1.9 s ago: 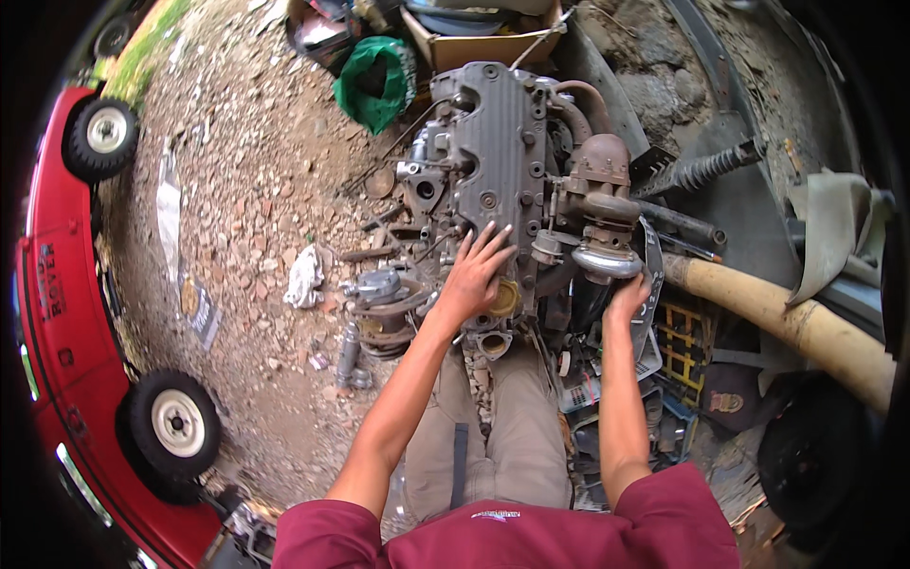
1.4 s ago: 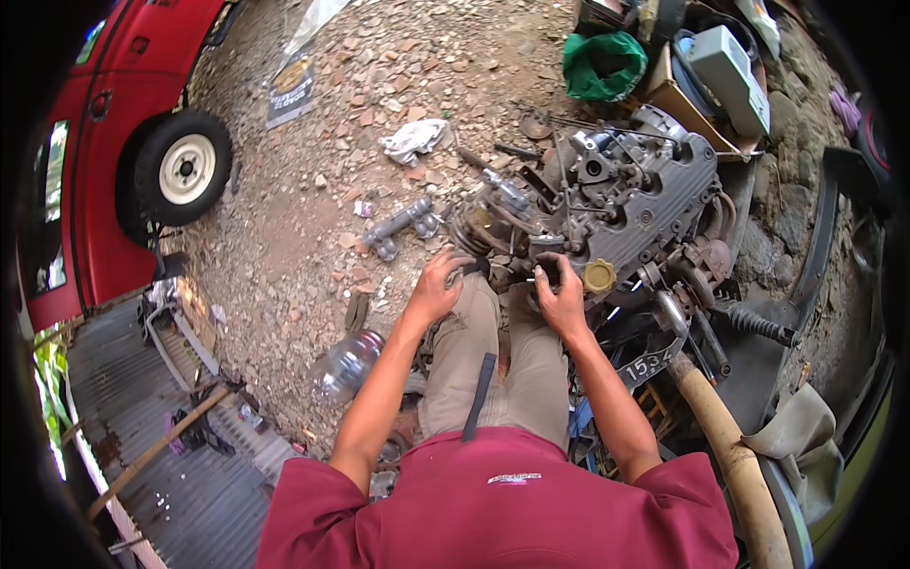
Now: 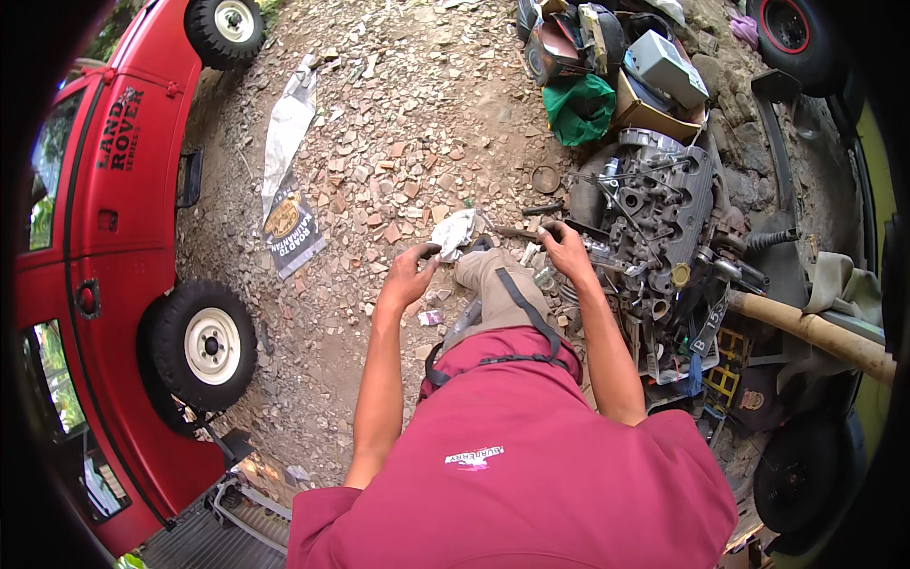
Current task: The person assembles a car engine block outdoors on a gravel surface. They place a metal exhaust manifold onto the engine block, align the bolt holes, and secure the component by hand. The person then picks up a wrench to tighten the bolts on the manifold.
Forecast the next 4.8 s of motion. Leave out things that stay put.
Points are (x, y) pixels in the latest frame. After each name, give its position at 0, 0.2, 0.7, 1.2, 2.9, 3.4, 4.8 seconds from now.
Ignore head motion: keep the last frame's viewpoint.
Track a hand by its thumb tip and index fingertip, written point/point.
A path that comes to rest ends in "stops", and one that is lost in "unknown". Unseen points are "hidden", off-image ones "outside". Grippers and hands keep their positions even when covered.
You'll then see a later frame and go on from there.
silver metal wrench: hidden hidden hidden hidden (684, 135) (715, 196) (706, 219)
left hand: (437, 258)/(436, 248) (435, 229)/(436, 220) (454, 211)/(453, 212) (471, 216)/(471, 216) (685, 135)/(685, 139) (709, 199)/(707, 201) (701, 217)/(698, 214)
right hand: (542, 230)/(543, 231) (522, 203)/(527, 205) (498, 223)/(504, 223) (489, 232)/(492, 229) (660, 175)/(658, 183) (687, 245)/(688, 253) (684, 244)/(686, 252)

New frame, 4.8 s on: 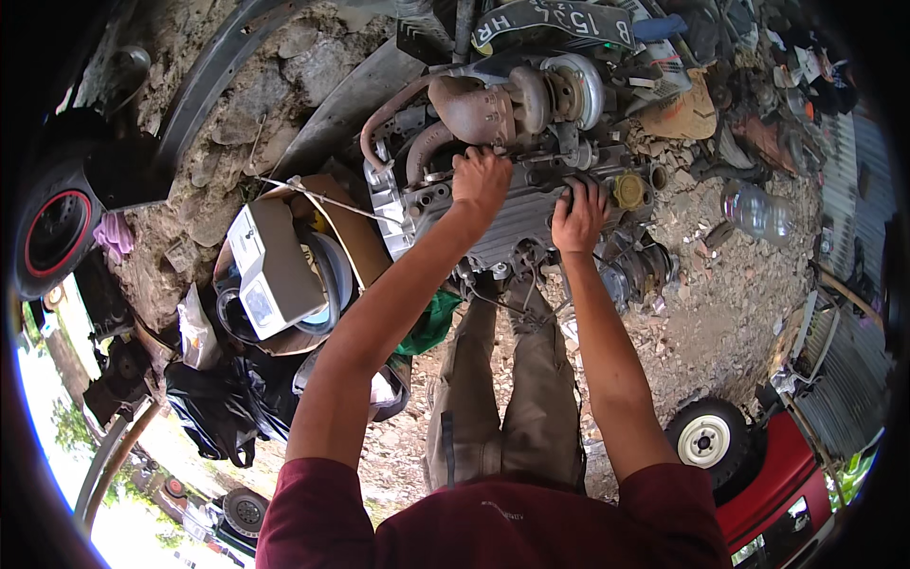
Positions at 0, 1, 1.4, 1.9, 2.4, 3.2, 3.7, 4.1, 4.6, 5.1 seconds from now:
silver metal wrench: (486, 156) (475, 167) (446, 172) (452, 169) (444, 167) (436, 157) (485, 163) (477, 165) (494, 163) (443, 177)
left hand: (495, 172)/(491, 176) (490, 184)/(488, 186) (471, 177)/(472, 175) (482, 165)/(470, 160) (466, 174)/(460, 169) (452, 160)/(446, 160) (490, 181)/(487, 180) (482, 183)/(479, 181) (504, 174)/(502, 175) (469, 186)/(468, 177)

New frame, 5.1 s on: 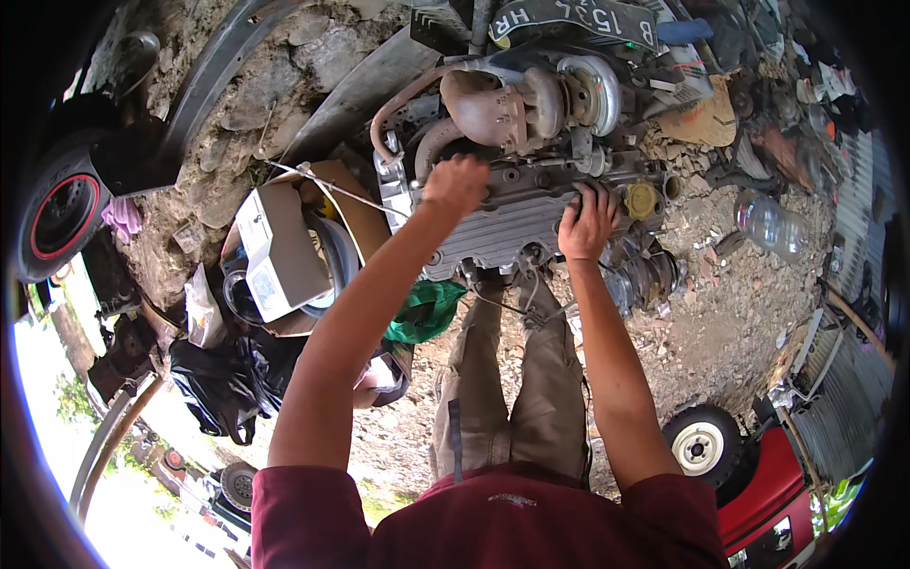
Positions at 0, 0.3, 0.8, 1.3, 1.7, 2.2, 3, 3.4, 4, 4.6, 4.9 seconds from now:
silver metal wrench: (452, 174) (457, 172) (466, 168) (472, 170) (481, 166) (514, 178) (471, 164) (453, 156) (454, 165) (446, 155) (454, 163)
left hand: (478, 184)/(477, 174) (463, 184)/(466, 173) (482, 174)/(480, 176) (485, 179)/(482, 181) (498, 173)/(497, 177) (529, 178)/(526, 178) (478, 185)/(474, 185) (463, 152)/(448, 141) (458, 161)/(443, 159) (450, 159)/(432, 160) (451, 174)/(452, 171)

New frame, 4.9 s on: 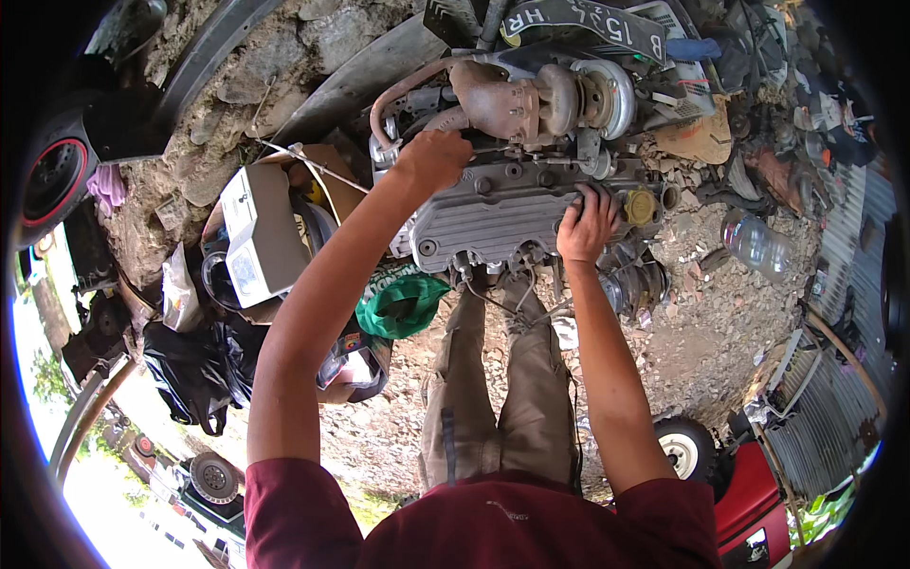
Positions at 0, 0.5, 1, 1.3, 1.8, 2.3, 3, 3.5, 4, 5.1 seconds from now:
silver metal wrench: (455, 152) (471, 153) (521, 155) (514, 151) (465, 152) (449, 150) (460, 149) (455, 147) (486, 152) (501, 138)
left hand: (451, 164)/(452, 160) (476, 162)/(475, 163) (524, 175)/(525, 171) (514, 178)/(513, 178) (474, 143)/(457, 135) (440, 120)/(421, 106) (455, 159)/(461, 149) (446, 155)/(447, 152) (495, 166)/(492, 167) (489, 169)/(489, 167)

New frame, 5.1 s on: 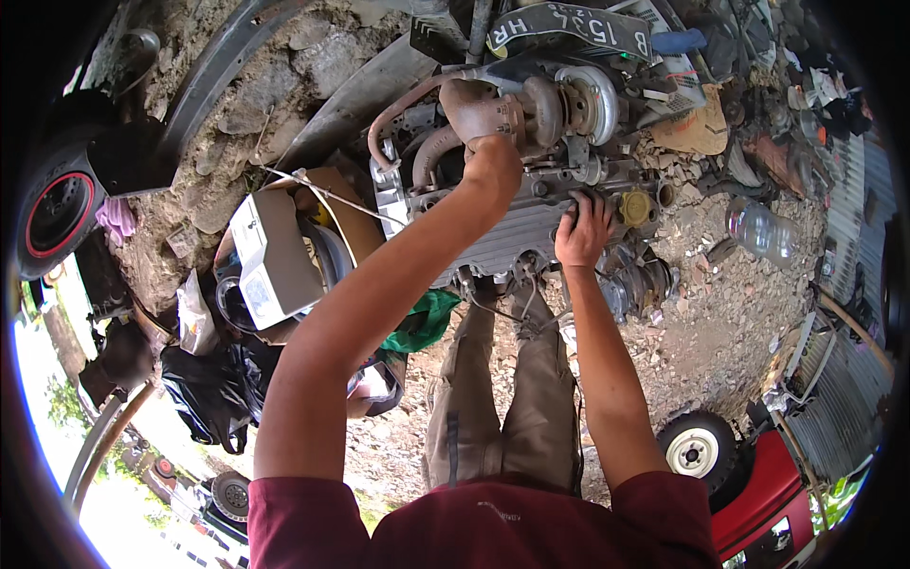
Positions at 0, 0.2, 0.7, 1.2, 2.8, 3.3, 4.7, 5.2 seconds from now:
silver metal wrench: (495, 152) (475, 165) (449, 176) (462, 165) (509, 166) (459, 178) (461, 176) (468, 168)
left hand: (486, 183)/(485, 182) (481, 184)/(476, 187) (464, 179)/(443, 183) (471, 165)/(448, 168) (521, 195)/(518, 176) (466, 189)/(465, 191) (468, 188)/(468, 192) (475, 185)/(473, 185)

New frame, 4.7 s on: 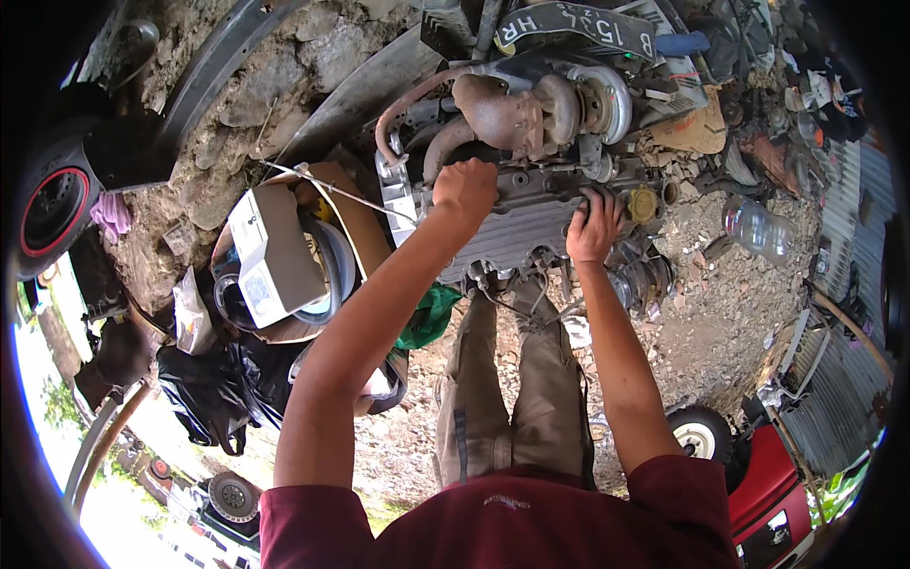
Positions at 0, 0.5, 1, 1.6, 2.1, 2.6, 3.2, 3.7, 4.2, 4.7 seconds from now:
silver metal wrench: (472, 171) (479, 163) (491, 157) (496, 157) (488, 168) (472, 159) (520, 163) (468, 158) (482, 165) (506, 143)
left hand: (479, 183)/(478, 187) (487, 180)/(484, 180) (498, 169)/(496, 167) (506, 165)/(502, 167) (499, 184)/(497, 185) (474, 168)/(475, 164) (533, 175)/(532, 173) (465, 173)/(473, 167) (484, 174)/(493, 161) (509, 161)/(524, 135)

